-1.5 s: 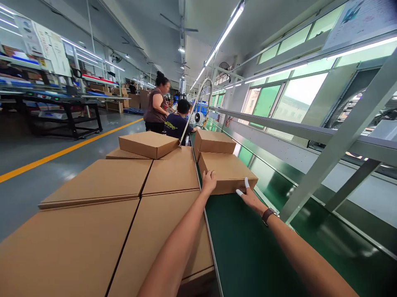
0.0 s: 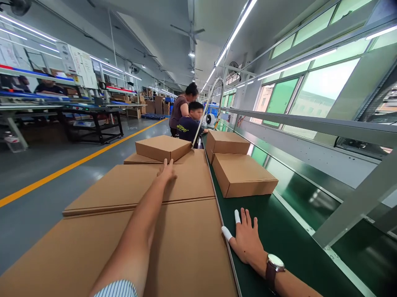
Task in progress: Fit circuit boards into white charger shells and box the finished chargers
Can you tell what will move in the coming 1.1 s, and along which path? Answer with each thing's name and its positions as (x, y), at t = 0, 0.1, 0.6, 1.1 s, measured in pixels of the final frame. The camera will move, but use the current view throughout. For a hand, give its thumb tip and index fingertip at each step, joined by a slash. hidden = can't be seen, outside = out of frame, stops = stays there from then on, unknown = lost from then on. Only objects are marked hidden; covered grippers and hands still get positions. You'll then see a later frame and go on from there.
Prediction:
brown cardboard box with hinged lid: (163, 148) (163, 148) (163, 146) (192, 142)
left hand: (180, 169)/(173, 159) (182, 173)/(174, 156) (180, 167)/(176, 152) (186, 166)/(175, 159)
right hand: (226, 228)/(236, 221) (226, 229)/(235, 221) (225, 231)/(233, 233) (224, 230)/(234, 226)

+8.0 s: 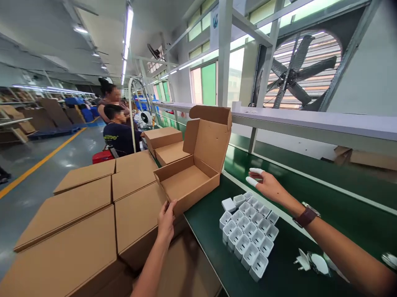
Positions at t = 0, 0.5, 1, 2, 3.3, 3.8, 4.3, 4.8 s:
white charger shell: (229, 205) (229, 205) (229, 205) (229, 205) (231, 205) (239, 200) stops
circuit board with yellow transformer and plug cap: hidden outside (372, 250) outside hidden hidden outside outside
right hand: (246, 179)/(247, 171) outside (378, 244)/(379, 243) outside unknown

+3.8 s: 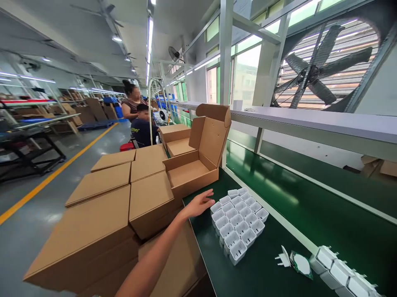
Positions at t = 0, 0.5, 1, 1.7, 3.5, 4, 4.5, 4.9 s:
white charger shell: (238, 252) (238, 252) (238, 252) (238, 252) (238, 252) (276, 287) outside outside
green circuit board with white plug cap: (300, 264) (300, 264) (300, 264) (300, 285) (299, 288) hidden hidden hidden
left hand: (212, 197)/(210, 188) (231, 257)/(233, 242) (265, 290)/(272, 273) (296, 293)/(300, 275) (230, 258)/(231, 251) outside outside/(326, 294) outside/(316, 280)

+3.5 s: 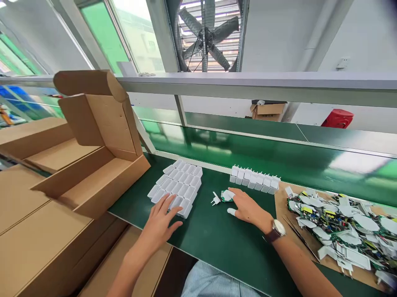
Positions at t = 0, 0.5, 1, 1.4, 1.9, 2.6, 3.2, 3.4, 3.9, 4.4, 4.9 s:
white charger shell: (184, 208) (214, 206) (233, 197) (232, 197) (234, 200) (235, 203) (238, 203) (237, 203) (237, 203) (239, 202) (242, 205)
circuit board with yellow transformer and plug cap: hidden hidden hidden (249, 207) (253, 193) (248, 200) (246, 200) (245, 199) (245, 198) (235, 197) (239, 197)
left hand: (179, 216)/(180, 211) (216, 217)/(215, 214) (236, 208)/(238, 189) (233, 208)/(234, 186) (236, 213)/(235, 187) (236, 210)/(241, 192) (237, 209)/(244, 193) (238, 209)/(243, 193) (239, 210)/(243, 193) (235, 205)/(239, 191) (235, 204)/(228, 179)

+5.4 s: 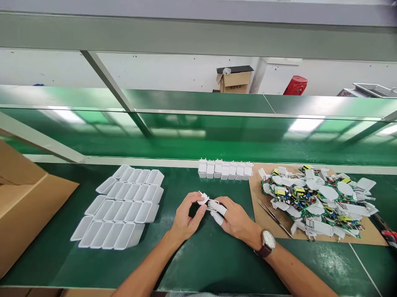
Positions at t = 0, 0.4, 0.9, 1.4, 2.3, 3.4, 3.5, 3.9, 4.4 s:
white charger shell: (212, 206) (213, 208) (207, 210) (209, 212) (212, 208) (212, 206) (204, 196) (195, 170) (195, 172)
left hand: (202, 206)/(203, 201) (202, 207)/(203, 202) (213, 221)/(203, 193) (219, 224)/(205, 196) (211, 217)/(211, 201) (210, 213)/(214, 189) (202, 202)/(205, 180) (196, 177)/(198, 156) (147, 209)/(142, 200)
right hand: (214, 214)/(208, 205) (216, 215)/(209, 205) (213, 211)/(208, 201) (212, 209)/(208, 208) (213, 216)/(214, 190) (211, 219)/(213, 187) (210, 220)/(214, 189) (212, 220)/(212, 195) (215, 215)/(210, 198)

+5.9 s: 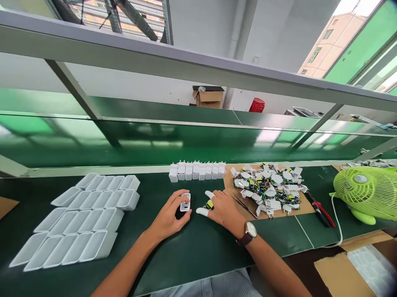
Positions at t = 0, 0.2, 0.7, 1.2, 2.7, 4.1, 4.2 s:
white charger shell: (185, 202) (185, 201) (188, 200) (190, 198) (191, 199) (193, 201) (193, 202)
circuit board with yellow transformer and plug cap: (210, 205) (208, 209) (202, 193) (200, 195) (197, 195) (189, 198) (190, 197)
left hand: (188, 208)/(189, 203) (186, 208)/(188, 200) (191, 209)/(189, 188) (192, 205)/(191, 185) (192, 205)/(191, 185) (191, 204)/(180, 180) (191, 206)/(179, 180)
right hand: (201, 211)/(208, 197) (208, 217)/(204, 197) (211, 199)/(205, 185) (208, 202)/(202, 187) (207, 202)/(200, 186) (198, 207)/(188, 202) (199, 206)/(189, 201)

